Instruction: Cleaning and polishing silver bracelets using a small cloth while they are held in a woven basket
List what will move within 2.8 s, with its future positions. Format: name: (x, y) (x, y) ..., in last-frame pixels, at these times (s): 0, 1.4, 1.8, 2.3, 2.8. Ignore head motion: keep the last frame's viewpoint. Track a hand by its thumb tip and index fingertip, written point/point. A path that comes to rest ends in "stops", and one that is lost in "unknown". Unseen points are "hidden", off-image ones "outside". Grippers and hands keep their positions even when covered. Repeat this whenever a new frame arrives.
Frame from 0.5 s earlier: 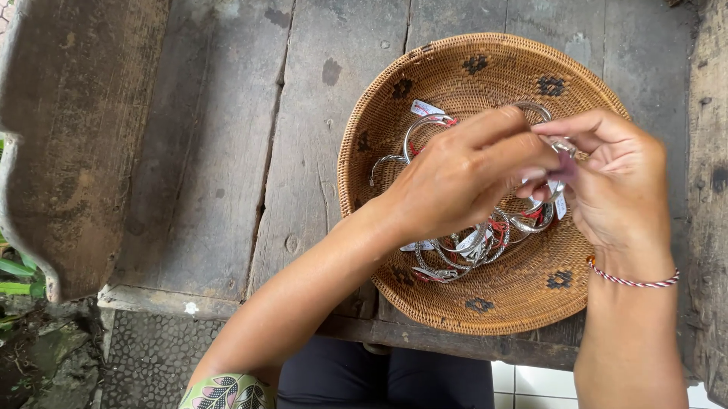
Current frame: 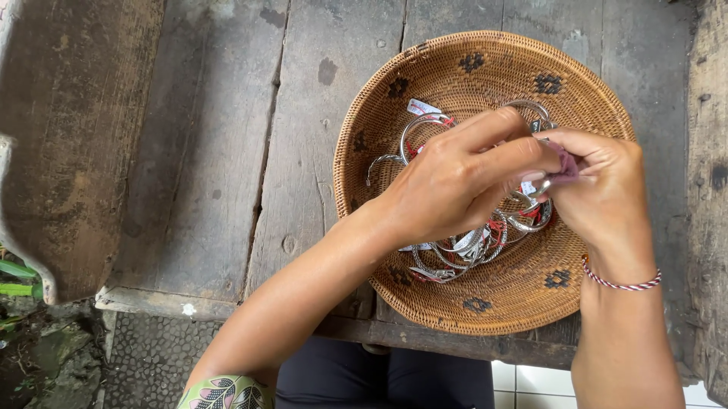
silver cuff bracelet: (545, 170) (529, 163) (525, 164) (544, 154) (513, 151)
small purple polishing cloth: (564, 166) (526, 170) (527, 162) (528, 152) hidden
left hand: (535, 169)/(557, 157) (507, 160)/(527, 150) (508, 156)/(508, 160) (505, 157)/(525, 167) (491, 156)/(524, 156)
right hand: (554, 176)/(524, 146) (537, 144)/(513, 139) (529, 146)/(515, 131) (538, 139)/(522, 122) (517, 189)/(514, 125)

